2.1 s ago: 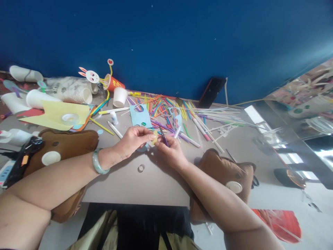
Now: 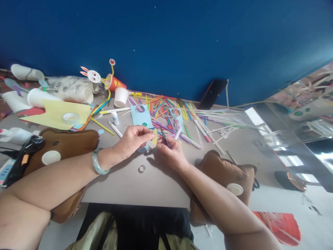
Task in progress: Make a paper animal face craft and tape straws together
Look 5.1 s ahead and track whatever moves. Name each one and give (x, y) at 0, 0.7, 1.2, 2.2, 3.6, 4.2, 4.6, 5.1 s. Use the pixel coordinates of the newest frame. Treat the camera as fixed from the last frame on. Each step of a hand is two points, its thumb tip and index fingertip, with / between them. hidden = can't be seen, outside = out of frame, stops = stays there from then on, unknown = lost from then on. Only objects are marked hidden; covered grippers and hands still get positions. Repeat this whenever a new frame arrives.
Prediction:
small black scissors: (165, 138) (163, 138) (162, 134) (158, 139) (158, 138) (158, 137) (162, 135) (165, 132)
right hand: (156, 144)/(159, 144) (155, 143)/(159, 145) (162, 137)/(158, 145) (163, 136)/(160, 152) (162, 137)/(159, 152) (162, 136)/(159, 152) (165, 135)/(160, 148) (161, 137)/(166, 149)

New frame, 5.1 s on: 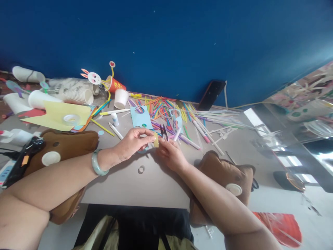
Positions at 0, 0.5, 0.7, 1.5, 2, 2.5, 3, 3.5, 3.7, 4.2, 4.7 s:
small black scissors: (164, 133) (169, 133) (169, 134) hidden hidden (157, 147) hidden hidden hidden hidden hidden
yellow paper ear: (156, 140) (158, 139) (157, 137) (149, 131) (148, 122) (146, 134) (150, 141) (148, 142) (149, 142) (151, 142) (153, 143)
left hand: (158, 137)/(155, 139) (157, 138)/(158, 138) (157, 140)/(157, 139) (150, 131)/(146, 133) (148, 121)/(143, 124) (147, 135)/(143, 138) (151, 143)/(149, 143) (141, 142)/(145, 138) (139, 142)/(142, 137) (139, 141)/(140, 140) (143, 147)/(140, 145)
right hand: (160, 137)/(166, 150) (160, 139)/(162, 144) (158, 139)/(160, 143) (161, 136)/(164, 138) (162, 144)/(162, 142) (155, 148)/(158, 143) (150, 146)/(151, 147) (150, 148)/(148, 149) (147, 151)/(144, 150) (150, 153)/(146, 154) (153, 144)/(153, 147)

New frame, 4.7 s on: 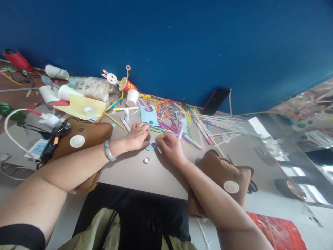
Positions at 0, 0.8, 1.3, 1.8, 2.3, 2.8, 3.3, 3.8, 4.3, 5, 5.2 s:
blue paper animal face with red eyes: (150, 146) (150, 146) (150, 146) (156, 146) (158, 146) (160, 146) (153, 148) (153, 145) (158, 140) (161, 145) (160, 146)
yellow paper ear: (159, 138) (160, 138) (159, 139) (161, 137) (162, 136) (168, 133) (161, 138) (162, 136) (166, 134) (166, 136) (164, 136)
left hand: (149, 142)/(147, 140) (151, 144)/(148, 141) (150, 139)/(148, 141) (154, 147)/(151, 141) (154, 144)/(155, 142) (153, 148)/(149, 151) (151, 141)/(151, 140) (152, 136)/(151, 138) (156, 136)/(154, 135) (159, 142)/(155, 143) (159, 143)/(158, 140)
right hand: (159, 139)/(159, 142) (157, 140)/(160, 143) (156, 141)/(159, 143) (158, 140)/(163, 143) (160, 140)/(162, 141) (164, 134)/(166, 136) (159, 139)/(161, 142) (159, 139)/(160, 141) (163, 135)/(165, 139) (162, 139)/(163, 141) (162, 139)/(162, 141)

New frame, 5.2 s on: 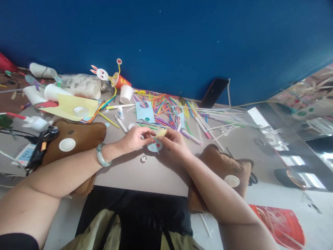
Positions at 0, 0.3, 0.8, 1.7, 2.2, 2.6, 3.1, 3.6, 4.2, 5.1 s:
blue paper animal face with red eyes: (155, 145) (154, 144) (154, 141) stops
yellow paper ear: (161, 133) (158, 131) (156, 128) (155, 126) stops
left hand: (156, 140)/(155, 138) (156, 138)/(154, 139) (154, 134)/(151, 136) stops
right hand: (158, 136)/(159, 138) (159, 133)/(160, 137) (159, 132)/(160, 139) (160, 132)/(162, 139) (159, 133)/(160, 139) (160, 132)/(162, 139) (162, 130)/(163, 139) (164, 129)/(162, 137) (163, 130)/(161, 136) (160, 132)/(161, 138)

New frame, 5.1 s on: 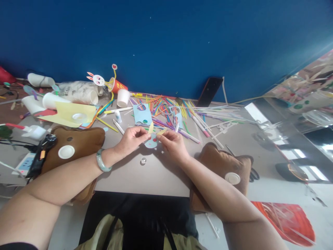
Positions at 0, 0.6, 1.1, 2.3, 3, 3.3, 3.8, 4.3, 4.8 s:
blue paper animal face with red eyes: (151, 142) (155, 142) (155, 142) (152, 145) (153, 148) (153, 148) (153, 151) (151, 144) (148, 150)
yellow paper ear: (151, 128) hidden hidden (153, 134) (155, 136) (155, 135) (155, 136) (152, 132) (151, 138)
yellow paper ear: (162, 133) (167, 144) (165, 149) (159, 133) (157, 134) (157, 134) (157, 135) (156, 133) (155, 136)
left hand: (152, 135)/(149, 137) (151, 141)/(152, 142) (151, 142)/(151, 142) (152, 140)/(149, 142) (154, 143)/(151, 144) (154, 143)/(151, 144) (156, 145)/(152, 144) (151, 138)/(149, 139) (146, 143)/(145, 146)
right hand: (157, 134)/(158, 139) (161, 141)/(159, 141) (162, 145)/(159, 145) (157, 135)/(160, 138) (156, 136)/(160, 139) (156, 137)/(160, 139) (155, 137)/(159, 139) (157, 134)/(161, 137) (158, 140)/(158, 138)

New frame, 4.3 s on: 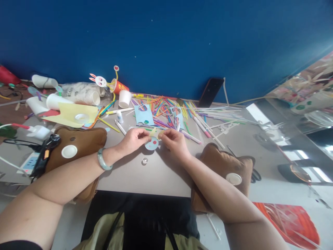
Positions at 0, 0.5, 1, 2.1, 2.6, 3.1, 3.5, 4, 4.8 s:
small black scissors: hidden hidden hidden (163, 139) (157, 142) (152, 141) hidden hidden hidden
blue paper animal face with red eyes: (152, 144) (149, 150) (149, 151) (150, 150) (150, 150) (147, 149) (155, 140) (155, 143) (153, 136)
yellow paper ear: (153, 132) (153, 138) (153, 142) (153, 141) hidden hidden hidden (148, 145) (148, 142)
yellow paper ear: (158, 133) (156, 136) (156, 141) (156, 143) (156, 145) (157, 148) (158, 151) (158, 152) hidden
left hand: (152, 138)/(150, 140) (147, 143)/(146, 146) (147, 145)/(143, 151) (149, 144)/(146, 150) (149, 144)/(145, 150) (149, 143)/(150, 138) (154, 140)/(155, 132) (153, 138)/(150, 141) (150, 131)/(148, 133)
right hand: (159, 134)/(162, 137) (159, 140)/(159, 138) (158, 143)/(161, 139) (167, 142)/(167, 140) (161, 144)/(159, 143) (160, 144)/(158, 144) (159, 134)/(158, 140) (157, 137)/(159, 140) (155, 138)/(158, 142)

